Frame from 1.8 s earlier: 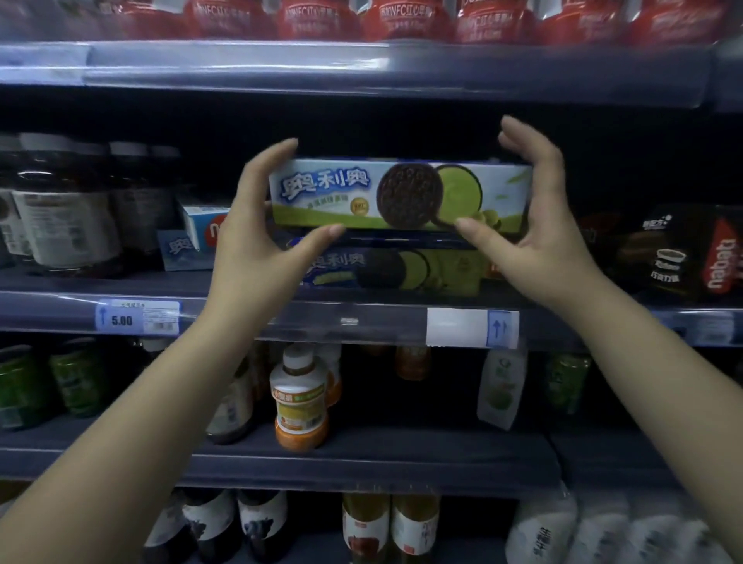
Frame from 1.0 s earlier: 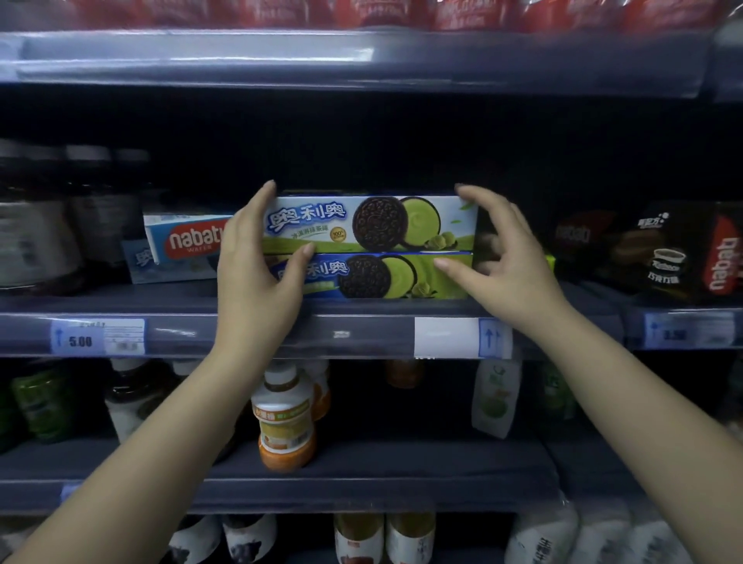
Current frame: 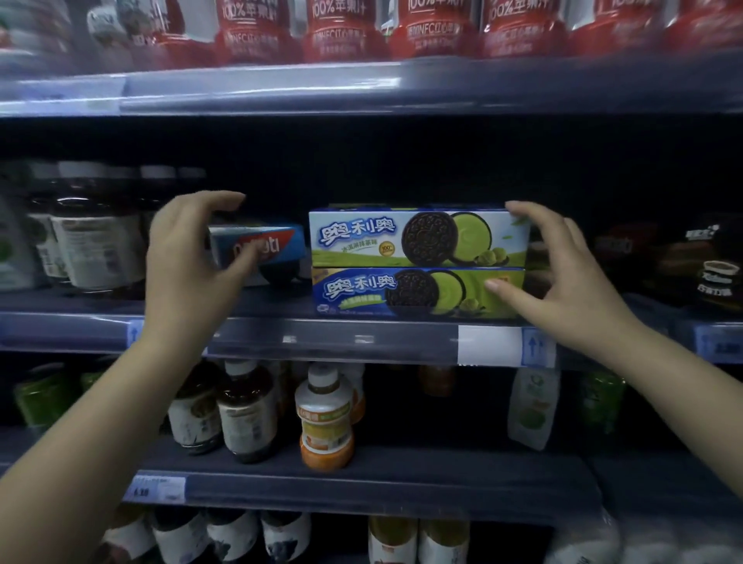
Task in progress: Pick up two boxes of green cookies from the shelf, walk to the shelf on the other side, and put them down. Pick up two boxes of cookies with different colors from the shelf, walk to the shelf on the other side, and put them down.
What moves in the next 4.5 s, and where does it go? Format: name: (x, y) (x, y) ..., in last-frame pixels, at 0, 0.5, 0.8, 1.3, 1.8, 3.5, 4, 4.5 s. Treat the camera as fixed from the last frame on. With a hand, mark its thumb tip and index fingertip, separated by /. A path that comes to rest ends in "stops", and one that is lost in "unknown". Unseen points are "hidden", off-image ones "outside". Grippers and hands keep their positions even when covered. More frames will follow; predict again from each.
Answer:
light blue and green Oreo box: (418, 237) (406, 235) (394, 229) (408, 231) (517, 248) stops
dark blue and green Oreo box: (418, 292) (415, 294) (408, 290) (407, 287) (445, 289) stops
blue Nabati wafer box: (258, 243) (237, 231) (217, 201) (293, 185) (472, 192) (483, 191) hidden hidden
lime green Nabati wafer box: hidden hidden hidden (552, 272) (552, 272) (691, 226) hidden hidden
left hand: (255, 244)/(237, 200) (235, 256)/(225, 217) (233, 217)/(199, 186) (301, 208)/(274, 159) (466, 213)/(445, 162) (470, 228)/(439, 183) unknown
right hand: (490, 283)/(507, 207) (489, 285)/(510, 211) (485, 281)/(505, 209) (478, 278)/(502, 200) (524, 277)/(541, 214) (700, 291)/outside unknown

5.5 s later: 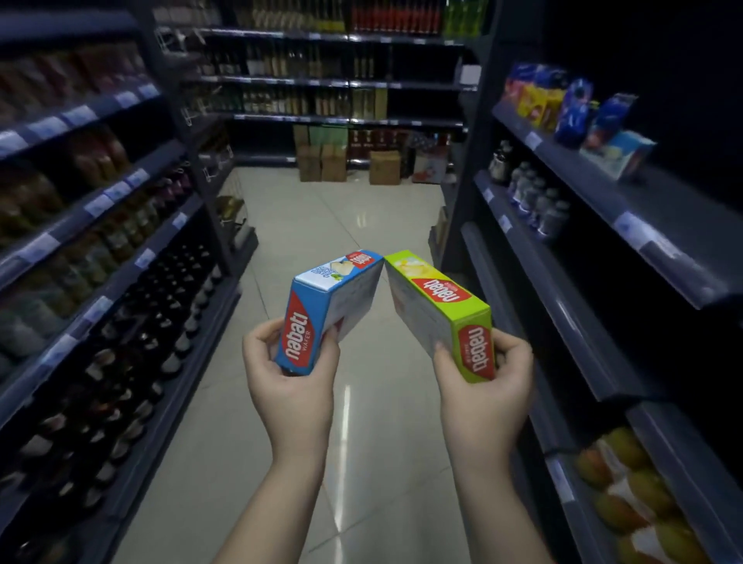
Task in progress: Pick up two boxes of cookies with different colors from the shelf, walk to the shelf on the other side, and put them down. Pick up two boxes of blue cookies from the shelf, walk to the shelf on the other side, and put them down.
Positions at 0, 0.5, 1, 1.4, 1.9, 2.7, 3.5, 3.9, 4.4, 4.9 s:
blue Nabati wafer box: (331, 302) (379, 159) (423, 105) (481, 90) (510, 65) (549, 56) (544, 77) stops
lime green Nabati wafer box: (439, 308) (448, 160) (471, 110) (523, 91) (523, 69) (551, 72) stops
blue Oreo box with strawberry pictures: (574, 112) (574, 112) (574, 112) (574, 112) (574, 112) (574, 112) (574, 112) (574, 112) (569, 115) (580, 93)
blue and pink Oreo box: (611, 120) (611, 120) (611, 120) (611, 120) (611, 120) (611, 120) (611, 120) (611, 120) (621, 112) (638, 88)
left hand: (332, 326)/(294, 322) (384, 165)/(362, 155) (422, 104)/(405, 95) (479, 88)/(467, 76) (499, 65)/(492, 48) (530, 58)/(524, 39) (519, 75)/(528, 70) (541, 61)/(549, 56) (558, 100)/(582, 87) (566, 75)/(581, 68)
right hand: (437, 342)/(479, 338) (447, 177)/(472, 164) (464, 122)/(481, 113) (513, 102)/(528, 91) (513, 72)/(529, 55) (535, 85)/(545, 59) (531, 82)/(543, 75) (552, 67)/(559, 62) (590, 97)/(614, 86) (604, 79)/(628, 67)

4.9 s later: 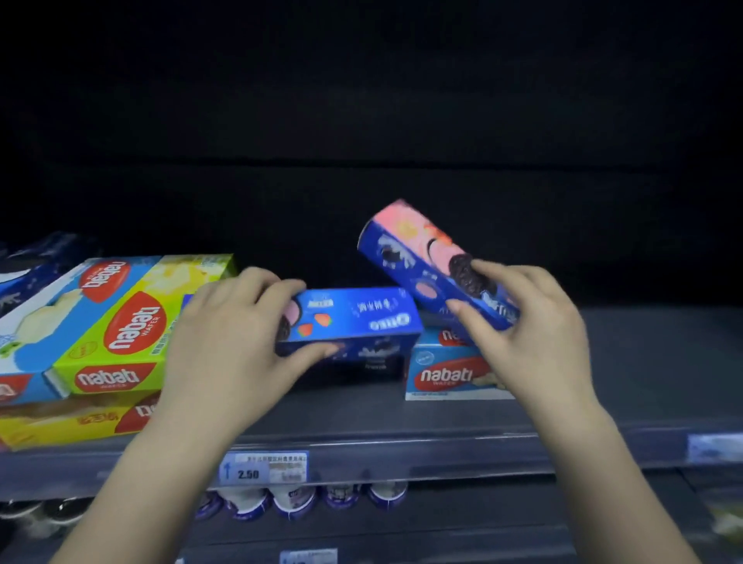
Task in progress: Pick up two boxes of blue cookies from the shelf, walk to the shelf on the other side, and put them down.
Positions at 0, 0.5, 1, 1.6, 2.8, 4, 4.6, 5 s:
blue Nabati wafer box: (58, 320) (58, 320) (58, 320) (58, 320) (58, 320) (253, 308) (386, 321) (406, 331)
lime green Nabati wafer box: (145, 320) (145, 320) hidden hidden (164, 323) (365, 281) (562, 297) (570, 308)
blue Oreo box with strawberry pictures: (308, 323) (549, 302) (728, 366) (673, 361) hidden (689, 405) stops
blue and pink Oreo box: (441, 270) (666, 300) outside (694, 371) hidden (719, 402) stops
left hand: (336, 343)/(297, 292) (527, 306)/(504, 264) (699, 368)/(709, 346) (669, 383)/(641, 350) (69, 404)/(53, 353) (208, 373)/(196, 310) (328, 381)/(313, 329) (341, 380)/(326, 330)
right hand: (456, 305)/(475, 264) (680, 302)/(688, 280) outside (706, 382)/(701, 367) (139, 402)/(135, 349) (354, 333)/(379, 286) (590, 345)/(627, 316) (605, 351)/(634, 318)

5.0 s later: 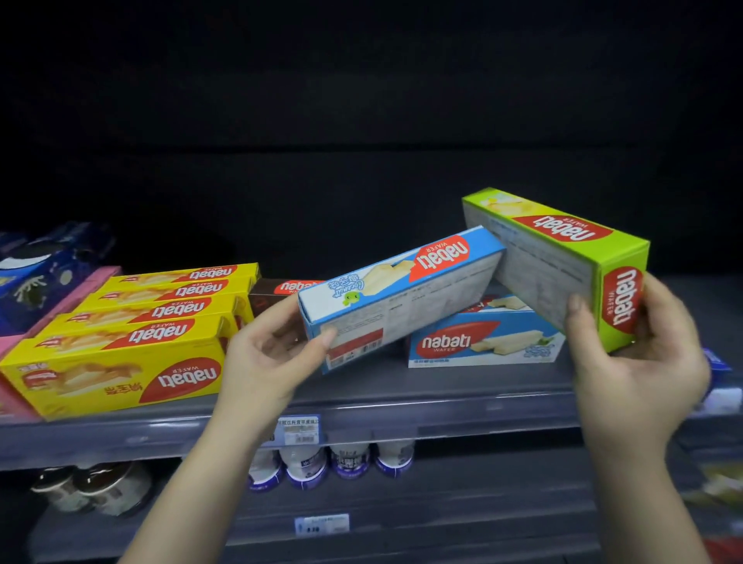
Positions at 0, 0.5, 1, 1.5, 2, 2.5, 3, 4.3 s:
blue Nabati wafer box: (403, 293) (451, 334) (468, 355) (473, 365) (472, 368) (471, 347) (396, 341) (413, 353)
lime green Nabati wafer box: (555, 265) (580, 268) (613, 282) (565, 289) (541, 294) (576, 285) (579, 285) (583, 286)
left hand: (344, 332)/(329, 289) (385, 355)/(380, 310) (390, 379)/(399, 332) (389, 384)/(407, 342) (410, 351)/(414, 356) (404, 356)/(388, 302) (380, 273)/(363, 250) (391, 352)/(400, 317)
right hand: (583, 296)/(610, 268) (606, 307)/(638, 282) (633, 331)/(674, 307) (577, 329)/(612, 302) (549, 341)/(578, 308) (592, 327)/(631, 306) (598, 325)/(629, 299) (604, 329)/(633, 301)

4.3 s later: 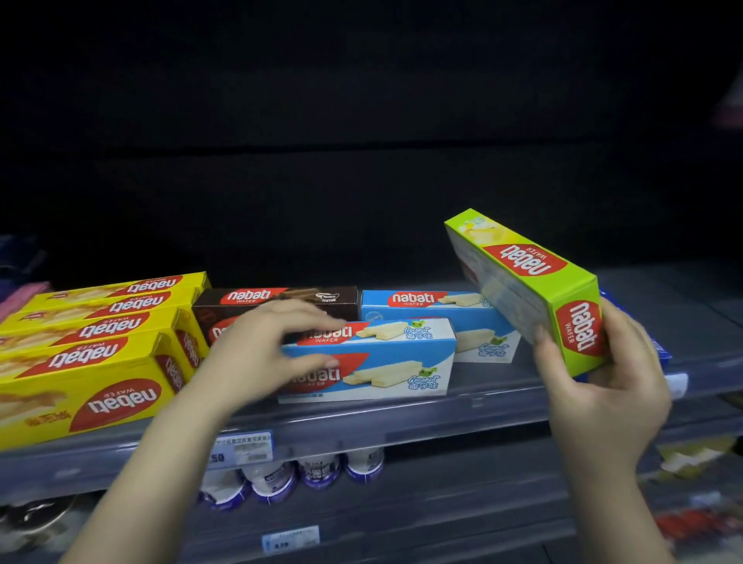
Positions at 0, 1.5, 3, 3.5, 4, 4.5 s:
blue Nabati wafer box: (366, 361) (455, 347) stops
lime green Nabati wafer box: (522, 285) (508, 291) (543, 268) (615, 278) (644, 289) (631, 294)
blue Oreo box with strawberry pictures: (580, 323) (580, 323) (617, 309) (685, 317) (726, 302) (726, 302)
blue and pink Oreo box: (650, 343) (650, 343) (678, 304) (739, 306) outside outside
left hand: (340, 362)/(348, 325) (492, 292)/(467, 252) (515, 266)/(516, 233) (582, 262)/(590, 234) (607, 275)/(617, 249) (583, 294)/(585, 244)
right hand: (542, 328)/(570, 298) (530, 334)/(548, 295) (600, 338)/(632, 319) (652, 341)/(682, 318) (670, 306)/(724, 261) (665, 300)/(700, 262)

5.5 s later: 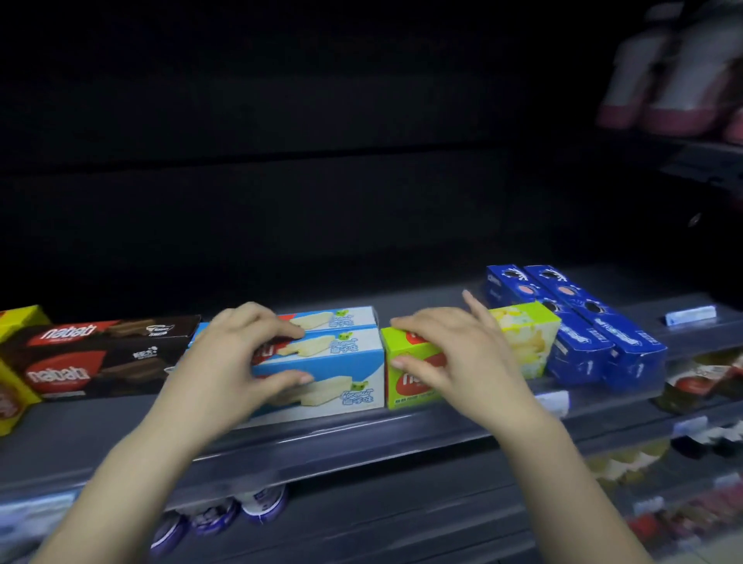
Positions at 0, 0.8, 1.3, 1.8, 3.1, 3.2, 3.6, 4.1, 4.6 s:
blue Nabati wafer box: (290, 374) (270, 395) (262, 393) (270, 384) (336, 392) stops
blue Oreo box with strawberry pictures: (546, 320) (546, 320) (546, 320) (546, 320) (580, 314) (587, 315) (588, 314) (624, 324) (658, 330)
blue and pink Oreo box: (597, 322) (597, 322) (597, 322) (597, 322) (671, 316) (677, 317) (703, 324) (724, 326) (738, 330)
left hand: (313, 376)/(306, 337) (309, 385)/(293, 360) (348, 374)/(337, 359) (359, 365)/(347, 339) (581, 396)/(586, 337) (586, 382)/(593, 338) (587, 386)/(590, 332) (628, 378)/(620, 345) (631, 371)/(610, 343)
right hand: (391, 360)/(393, 321) (382, 367)/(384, 330) (396, 360)/(402, 338) (410, 364)/(407, 334) (611, 385)/(613, 327) (615, 384)/(619, 328) (633, 391)/(637, 332) (639, 388)/(645, 336) (653, 383)/(657, 336)

